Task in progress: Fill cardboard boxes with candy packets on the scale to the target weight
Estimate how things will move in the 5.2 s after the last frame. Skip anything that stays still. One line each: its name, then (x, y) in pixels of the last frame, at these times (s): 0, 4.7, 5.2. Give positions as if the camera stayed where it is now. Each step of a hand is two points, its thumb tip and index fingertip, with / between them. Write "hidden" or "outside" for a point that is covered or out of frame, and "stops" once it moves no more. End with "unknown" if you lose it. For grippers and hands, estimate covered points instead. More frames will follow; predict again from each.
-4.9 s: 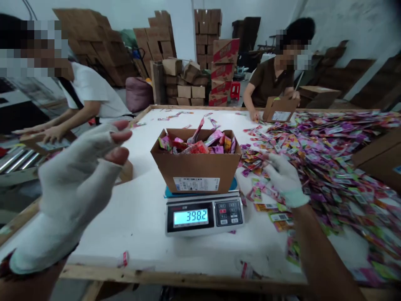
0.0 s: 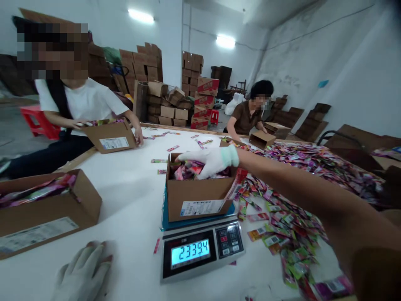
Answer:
cardboard box of candy: hidden (197, 182) (208, 175)
left hand: (103, 265)/(109, 246) (125, 244)/(123, 236) (129, 244)/(125, 236)
right hand: (198, 186)/(176, 167) (227, 182)/(221, 167) (259, 225)/(255, 215)

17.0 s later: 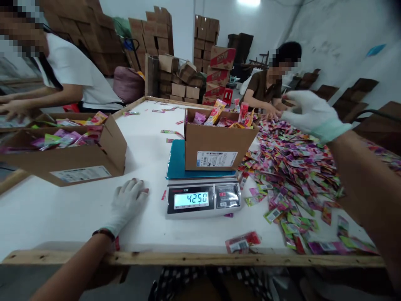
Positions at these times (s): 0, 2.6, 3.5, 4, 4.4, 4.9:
cardboard box of candy: (219, 140) (219, 140) (114, 166) (63, 178) (86, 146) (72, 145)
cardboard box of candy: hidden hidden (241, 123) (239, 120) (238, 118) (198, 147)
left hand: (144, 189)/(143, 184) (139, 181)/(140, 177) unknown

